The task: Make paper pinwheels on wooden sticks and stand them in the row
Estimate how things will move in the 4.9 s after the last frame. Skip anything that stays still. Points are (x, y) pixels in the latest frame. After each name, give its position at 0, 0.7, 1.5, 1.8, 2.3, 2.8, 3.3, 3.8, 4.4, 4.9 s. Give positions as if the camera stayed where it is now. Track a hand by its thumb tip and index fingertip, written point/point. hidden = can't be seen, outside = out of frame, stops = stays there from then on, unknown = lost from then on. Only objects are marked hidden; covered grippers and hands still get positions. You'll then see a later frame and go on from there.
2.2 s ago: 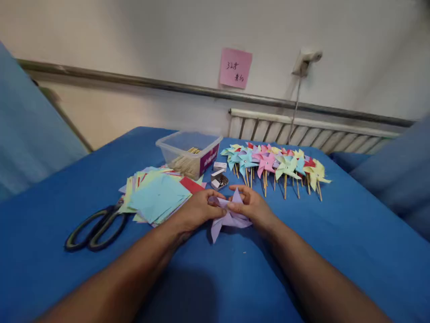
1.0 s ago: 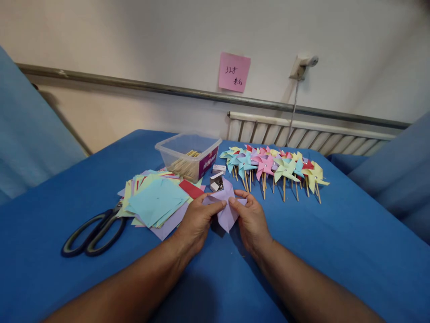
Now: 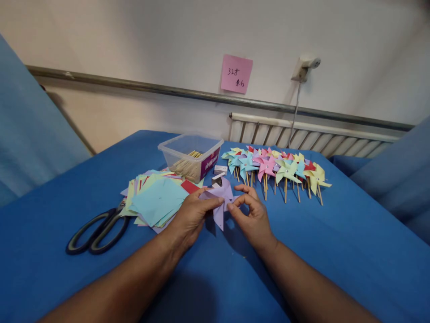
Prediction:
purple paper pinwheel: (222, 200) (222, 201) (222, 201) (222, 201) (224, 203) (225, 205) (226, 210) (221, 204) (205, 181) (209, 184)
left hand: (225, 199)/(222, 190) (227, 201)/(219, 193) (229, 203)/(221, 194) (228, 203)/(220, 194) (228, 203)/(223, 194) (230, 206)/(222, 198) (229, 211)/(220, 212) (221, 204)/(215, 208) (205, 181)/(200, 184) (208, 184)/(202, 187)
right hand: (231, 205)/(233, 210) (230, 206)/(233, 212) (229, 206)/(233, 213) (229, 205)/(234, 213) (229, 203)/(235, 192) (228, 205)/(235, 194) (224, 211)/(230, 198) (233, 197)/(234, 193) (220, 187)/(222, 186) (222, 189)/(222, 190)

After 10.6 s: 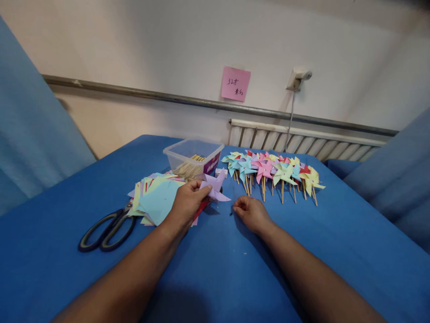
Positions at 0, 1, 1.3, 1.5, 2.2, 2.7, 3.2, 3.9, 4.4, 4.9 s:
purple paper pinwheel: (215, 187) (217, 189) (218, 189) (219, 189) (220, 192) (221, 192) (226, 196) stops
small metal pin: (231, 213) hidden hidden hidden hidden hidden hidden (228, 200) stops
left hand: (215, 187)/(209, 189) (218, 189)/(214, 192) (219, 189)/(215, 194) (220, 189)/(215, 193) (220, 192)/(216, 197) (220, 192)/(216, 197) (226, 197)/(221, 200) (228, 198)/(225, 203) stops

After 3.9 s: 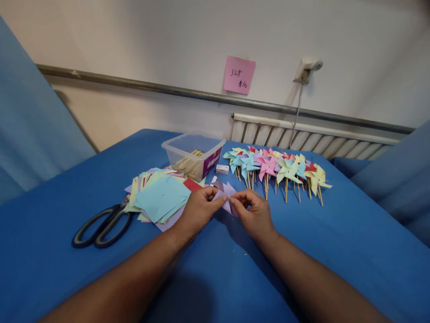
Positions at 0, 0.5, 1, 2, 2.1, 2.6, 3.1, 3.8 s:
right hand: (232, 199)/(232, 202) (234, 200)/(232, 203) (234, 200)/(232, 204) (233, 200)/(233, 203) (234, 199)/(233, 203) (231, 198)/(236, 198) (231, 199)/(243, 179) (230, 199)/(232, 195)

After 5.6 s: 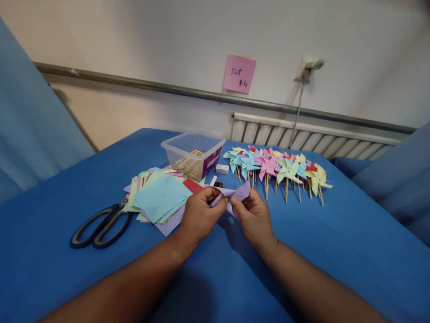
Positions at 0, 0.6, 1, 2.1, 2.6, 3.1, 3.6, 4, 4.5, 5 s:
left hand: (230, 198)/(228, 198) (229, 199)/(227, 197) (229, 199)/(227, 199) (233, 199)/(230, 187) (234, 201)/(236, 193) (232, 200)/(229, 198) (233, 199)/(230, 200) (232, 199)/(231, 199) (231, 198)/(230, 200) (234, 200)/(231, 196)

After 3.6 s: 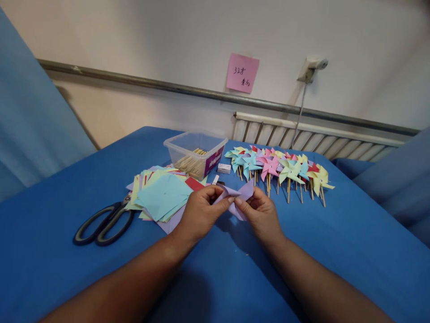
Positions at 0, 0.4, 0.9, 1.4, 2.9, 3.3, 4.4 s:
left hand: (236, 198)/(232, 199) (235, 198)/(233, 198) (234, 197)/(233, 199) (236, 199)/(233, 195) (235, 198)/(232, 189) (236, 199)/(231, 196) (233, 195)/(237, 196)

